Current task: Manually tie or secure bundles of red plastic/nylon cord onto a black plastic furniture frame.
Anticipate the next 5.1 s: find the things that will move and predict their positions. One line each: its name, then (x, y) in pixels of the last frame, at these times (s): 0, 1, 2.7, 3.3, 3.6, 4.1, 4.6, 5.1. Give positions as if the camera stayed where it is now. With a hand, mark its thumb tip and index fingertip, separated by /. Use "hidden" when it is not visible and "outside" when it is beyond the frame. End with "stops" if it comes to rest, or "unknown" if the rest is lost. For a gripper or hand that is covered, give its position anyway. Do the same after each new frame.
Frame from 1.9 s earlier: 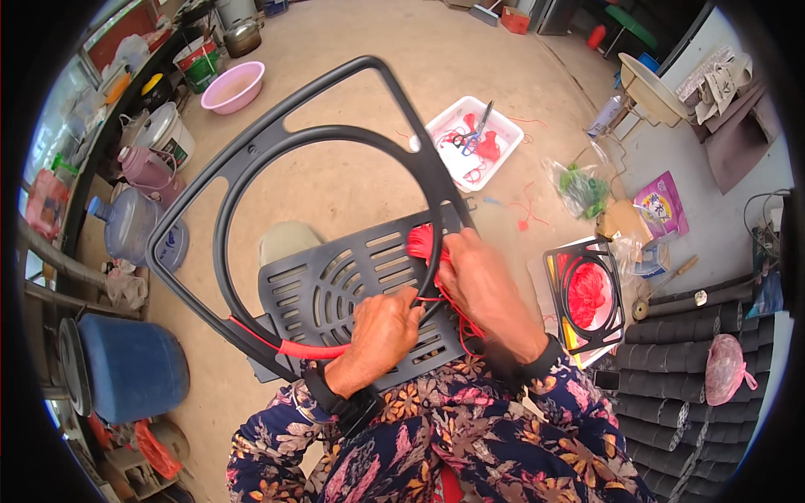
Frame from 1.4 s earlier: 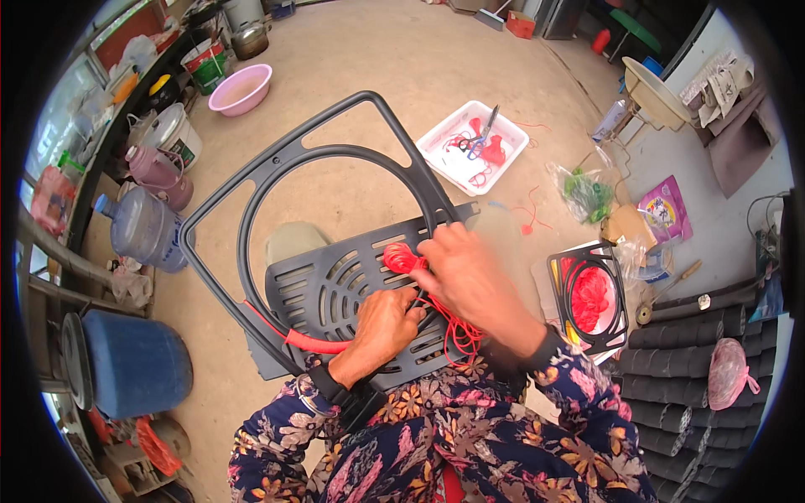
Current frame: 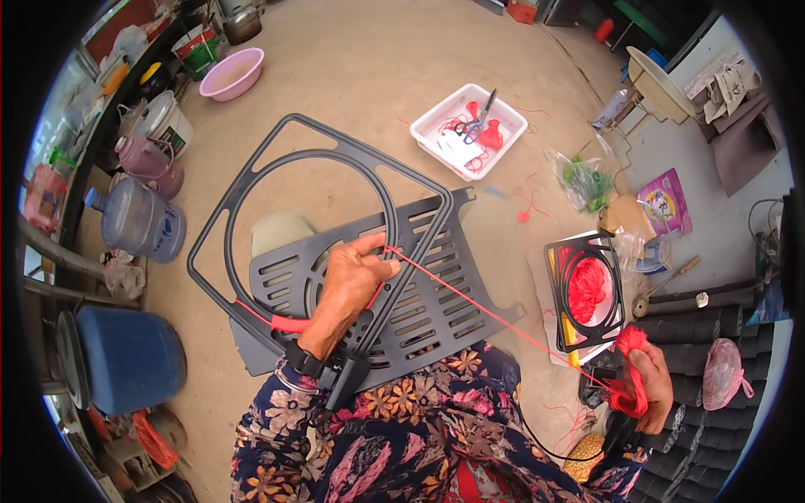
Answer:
black plastic frame with ring: (314, 245) (317, 238) (325, 231) (320, 221) (314, 218) (309, 230) (313, 235) (315, 248)
red cord bundle: (630, 372) (448, 278) (443, 282) (443, 286) (437, 279) (420, 275) (410, 263) (630, 291)
left hand: (397, 264)/(387, 242) (411, 296)/(403, 290) (403, 299)/(401, 284) (409, 291)/(404, 284) (401, 291)/(396, 285) (393, 302)/(385, 297) (402, 303)/(395, 296) (392, 285)/(386, 283)
right hand: (636, 348)/(629, 352) (440, 269)/(446, 242) (538, 253)/(542, 246) (421, 232)/(442, 222) (445, 268)/(464, 259) (430, 253)/(426, 246) (380, 258)/(393, 243) (668, 232)/(639, 247)

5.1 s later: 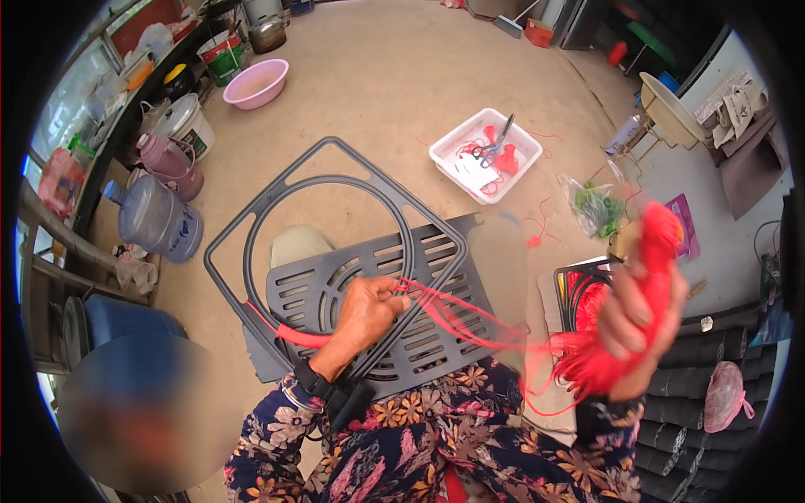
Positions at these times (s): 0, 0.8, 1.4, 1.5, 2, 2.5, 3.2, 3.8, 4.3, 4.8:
black plastic frame with ring: (332, 262) (343, 256) (342, 263) (342, 263) (346, 266) (351, 263) (354, 262) (356, 265) (360, 267) (343, 264)
red cord bundle: (633, 314) (545, 346) (501, 348) (509, 341) (481, 344) (469, 343) (466, 341) (468, 340) (497, 322) (529, 350)
left hand: (405, 302)/(399, 300) (418, 302)/(409, 287) (418, 304)/(410, 289) (419, 305)/(413, 291) (416, 306)/(419, 306) (416, 298)/(422, 302) (426, 294)/(429, 302) (435, 292)/(434, 301) (437, 304)/(430, 315) (418, 299)/(410, 314)
right hand: (669, 257)/(641, 271) (537, 348)/(525, 320) (483, 337)/(485, 335) (492, 322)/(489, 317) (476, 314)/(480, 320) (453, 319)/(457, 321) (451, 321)/(456, 324) (459, 318)/(463, 321) (503, 283)/(505, 287) (536, 330)/(528, 322)

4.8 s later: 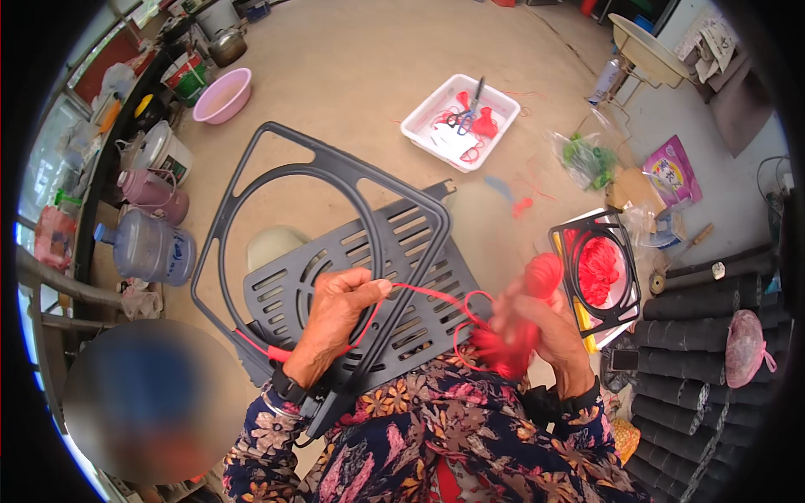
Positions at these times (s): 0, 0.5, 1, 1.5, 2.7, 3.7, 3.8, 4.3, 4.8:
black plastic frame with ring: (306, 262) (303, 265) (300, 268) (315, 259) (317, 227) (330, 237) (322, 236) (305, 234) (303, 232)
red cord bundle: (522, 321) (533, 338) (527, 311) (534, 254) (501, 203) (498, 298) (483, 329) (481, 313) (498, 293)
dark grey slotted plastic panel: (358, 292) (369, 290) (374, 276) (391, 257) (378, 260) (380, 268) (380, 268) (381, 261) (394, 257)
left hand: (387, 284)/(382, 301) (375, 290)/(373, 303) (373, 287)/(373, 300) (390, 286)/(388, 293) (404, 275)/(369, 294) (417, 280)/(391, 299) (412, 276)/(385, 296) (403, 269)/(373, 292) (406, 269)/(373, 290)
right hand: (519, 301)/(510, 292) (520, 306)/(518, 307) (515, 272)/(515, 269) (529, 218)/(528, 218) (485, 177)/(483, 177) (476, 294)/(475, 297) (455, 329)/(457, 328) (453, 295)/(450, 290) (469, 273)/(468, 267)

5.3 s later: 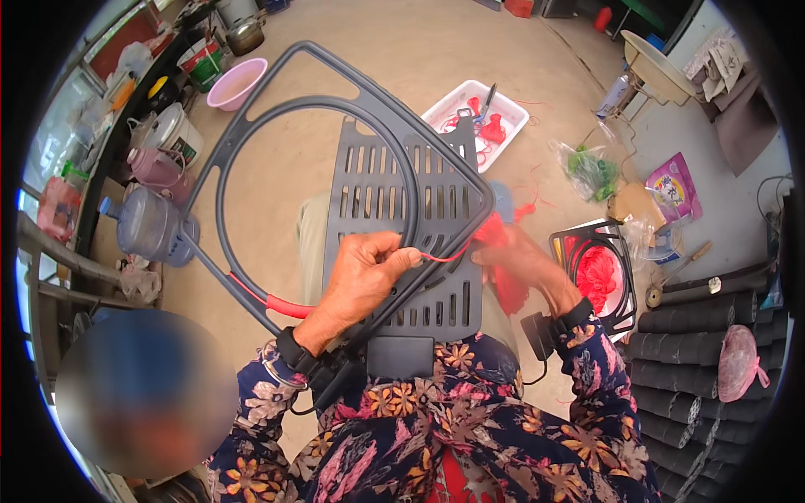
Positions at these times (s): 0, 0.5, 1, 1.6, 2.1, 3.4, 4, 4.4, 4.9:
black plastic frame with ring: (322, 207) (366, 217) (360, 202) (358, 223) (363, 206) (348, 218) (360, 218) (369, 222) (353, 235)
red cord bundle: (502, 264) (520, 279) (523, 295) (517, 282) (507, 265) (453, 239) (450, 253) (377, 209) (704, 353)
left hand: (418, 252)/(386, 272) (446, 275)/(416, 287) (445, 267)/(411, 277) (437, 267)/(406, 279) (454, 269)/(426, 277) (440, 273)/(418, 283) (447, 277)/(437, 280) (447, 274)/(439, 278) (433, 261)/(431, 265)
right hand: (476, 255)/(470, 246) (496, 263)/(493, 269) (503, 282)/(500, 266) (507, 250)/(507, 239) (489, 251)/(507, 239) (467, 243)/(462, 213) (432, 231)/(434, 220) (376, 210)/(376, 194) (748, 310)/(733, 312)

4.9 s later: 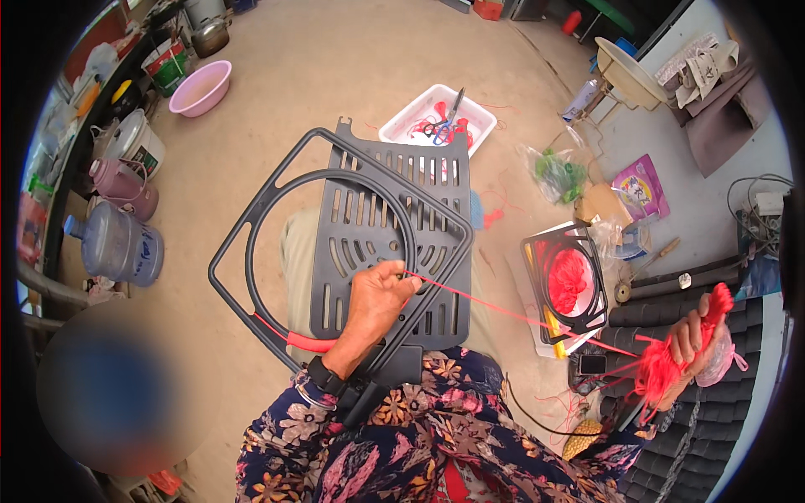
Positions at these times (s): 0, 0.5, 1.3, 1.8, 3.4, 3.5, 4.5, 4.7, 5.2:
black plastic frame with ring: (333, 258) (337, 258) (317, 255) (321, 252) (347, 260) (346, 259) (321, 252) (322, 254) (310, 239)
red cord bundle: (679, 350) (573, 279) (435, 261) (420, 269) (574, 319) (570, 318) (444, 261) (444, 267) (421, 250)
left hand: (417, 280)/(415, 284) (404, 278)/(409, 286) (417, 292)/(392, 308) (422, 290)/(397, 304) (422, 277)/(426, 286) (422, 279)/(426, 288) (421, 286)/(397, 299) (424, 289)/(401, 302) (420, 282)/(398, 296)
right hand: (720, 311)/(705, 313) (585, 248)/(575, 245) (446, 275)/(447, 254) (424, 250)/(423, 222) (579, 291)/(576, 301) (577, 289)/(572, 297) (444, 280)/(445, 243) (453, 277)/(453, 256) (430, 231)/(422, 195)

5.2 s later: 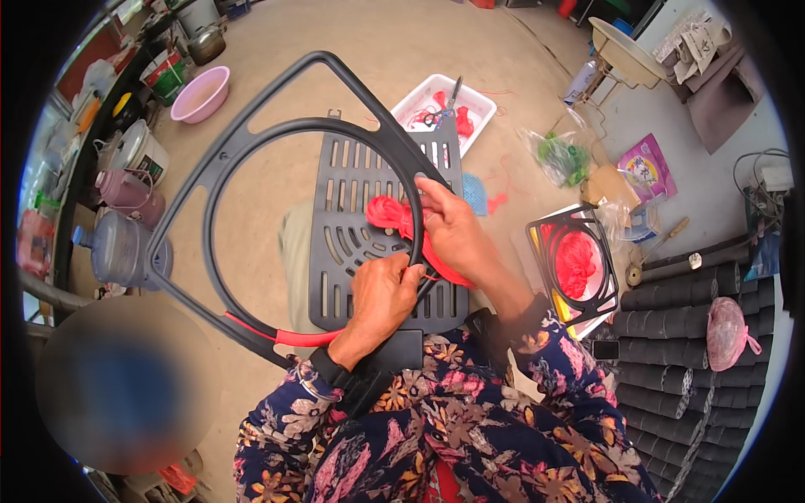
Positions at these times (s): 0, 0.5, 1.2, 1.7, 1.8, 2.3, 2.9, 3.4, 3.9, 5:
black plastic frame with ring: (311, 229) (327, 232) (339, 253) (345, 249) (344, 249) (345, 250) (317, 246) (315, 244) (308, 245) (328, 240)
red cord bundle: (421, 235) (420, 237) (592, 281) (609, 332) (606, 324) (518, 261) (437, 247) (442, 247) (434, 245) (449, 248)
left hand: (422, 267)/(400, 282) (428, 271)/(415, 281) (420, 270)/(407, 288) (415, 259)/(420, 266) (415, 261)/(419, 269) (428, 273)/(420, 290) (415, 272)/(395, 286) (420, 270)/(396, 286) (413, 277)/(395, 292) (417, 269)/(406, 277)
right hand: (430, 216)/(420, 180) (412, 237)/(414, 201) (615, 186)/(587, 197) (625, 279)/(619, 302) (618, 271)/(612, 291) (496, 230)/(494, 218) (434, 261)/(435, 209) (455, 256)/(449, 228) (451, 254)/(445, 246) (394, 224)/(394, 207)

